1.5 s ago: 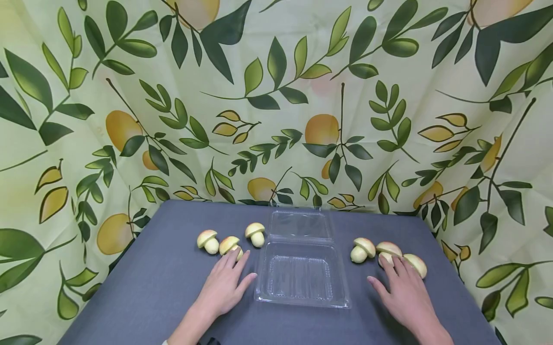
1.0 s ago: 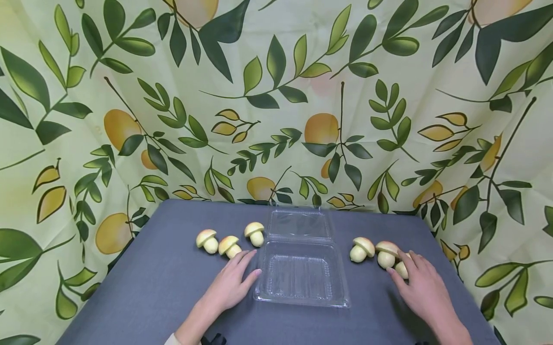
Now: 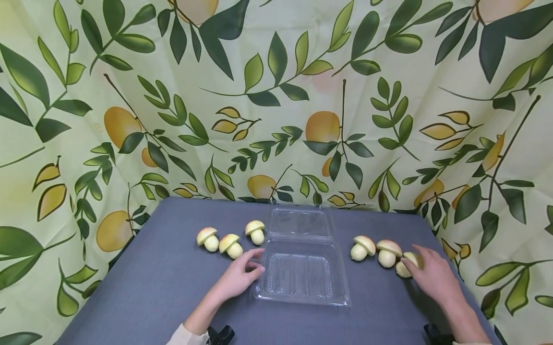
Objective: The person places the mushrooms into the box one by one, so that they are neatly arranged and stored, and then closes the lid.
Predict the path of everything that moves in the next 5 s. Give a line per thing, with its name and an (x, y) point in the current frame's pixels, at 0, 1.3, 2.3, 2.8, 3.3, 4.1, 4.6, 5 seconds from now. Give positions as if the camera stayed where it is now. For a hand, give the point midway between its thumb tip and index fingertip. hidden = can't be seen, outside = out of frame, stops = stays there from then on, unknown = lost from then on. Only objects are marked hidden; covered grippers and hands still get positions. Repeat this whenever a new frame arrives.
toy mushroom with reddish cap: (408, 265) (410, 271) (381, 259) (358, 255) (335, 254) (304, 254) (293, 257) (287, 258)
right hand: (414, 254) (415, 261) (384, 251) (361, 248) (338, 247) (303, 247) (292, 251) (287, 252)

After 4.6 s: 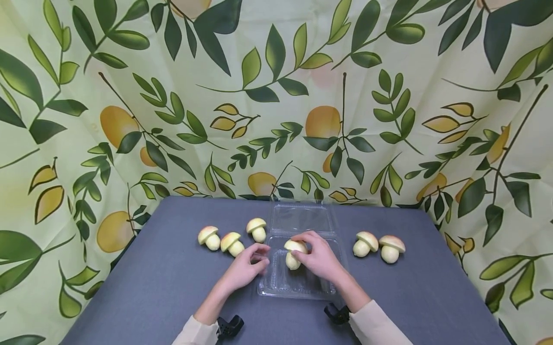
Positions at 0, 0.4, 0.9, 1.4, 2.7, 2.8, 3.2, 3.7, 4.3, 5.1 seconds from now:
toy mushroom with reddish cap: (295, 255) (289, 256) (281, 257) stops
right hand: (293, 249) (289, 250) (282, 252) (286, 249) (327, 241) (332, 240) (355, 234) (383, 226) (396, 233) (394, 242)

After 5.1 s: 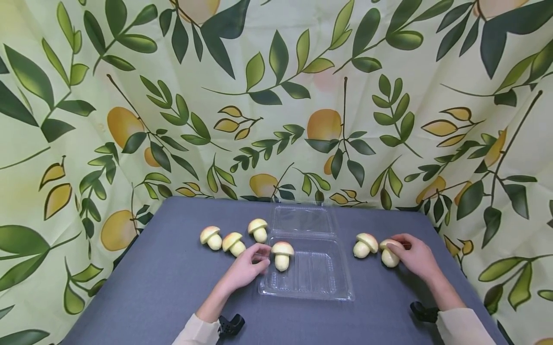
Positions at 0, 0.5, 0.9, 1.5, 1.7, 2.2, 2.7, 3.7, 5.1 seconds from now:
toy mushroom with reddish cap: (391, 252) (391, 253) (378, 249) (358, 246) (353, 248) (338, 250) (323, 251) (306, 257) (310, 258)
right hand: (394, 243) (395, 243) (382, 238) (361, 237) (355, 239) (338, 243) (323, 244) (305, 252) (352, 240)

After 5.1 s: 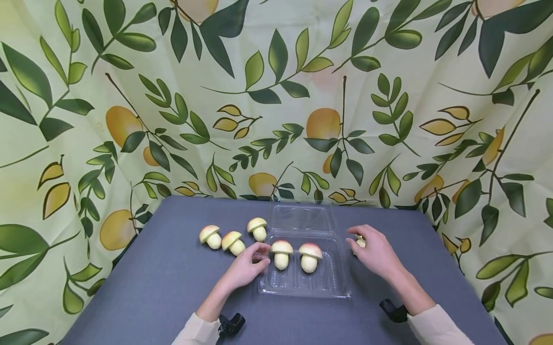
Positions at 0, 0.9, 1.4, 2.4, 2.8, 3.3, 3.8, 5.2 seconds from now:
toy mushroom with reddish cap: (361, 242) (361, 242) (362, 244) (355, 245) (347, 245) (333, 250) (327, 253) (324, 256)
right hand: (352, 238) (374, 236) (370, 237) (361, 237) (351, 238) (335, 243) (328, 248) (339, 248)

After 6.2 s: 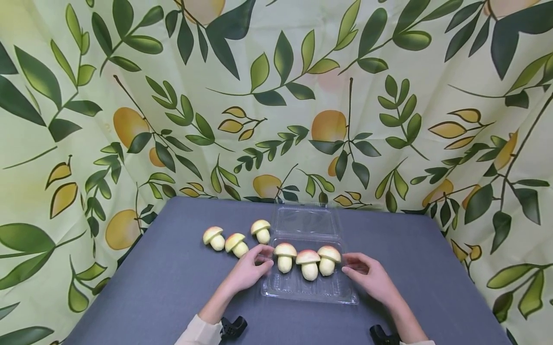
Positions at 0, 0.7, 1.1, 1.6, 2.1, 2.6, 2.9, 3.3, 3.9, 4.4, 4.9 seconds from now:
toy mushroom with reddish cap: (214, 238) (214, 238) (214, 238) (214, 238) (214, 238) (216, 238) (214, 239) (209, 237) (218, 232) (232, 235) (251, 241)
left hand: (276, 259) (265, 255) (250, 244) (229, 226) (218, 223) (216, 231) (213, 231) (209, 229) (221, 225) (237, 229) (257, 235)

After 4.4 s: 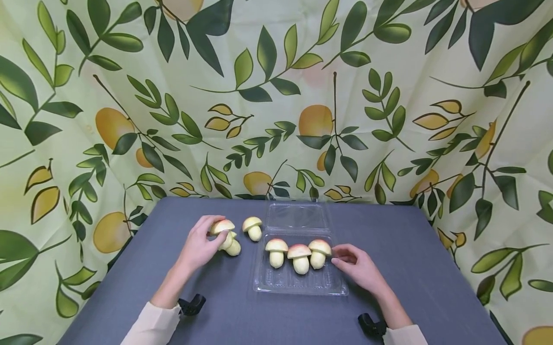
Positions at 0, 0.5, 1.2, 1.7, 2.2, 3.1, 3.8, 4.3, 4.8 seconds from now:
toy mushroom with reddish cap: (222, 233) (241, 238) (266, 247) (276, 262) (284, 271) stops
left hand: (227, 227) (247, 232) (272, 243) (284, 258) (292, 268) (289, 265) (257, 244) (240, 234) (230, 234)

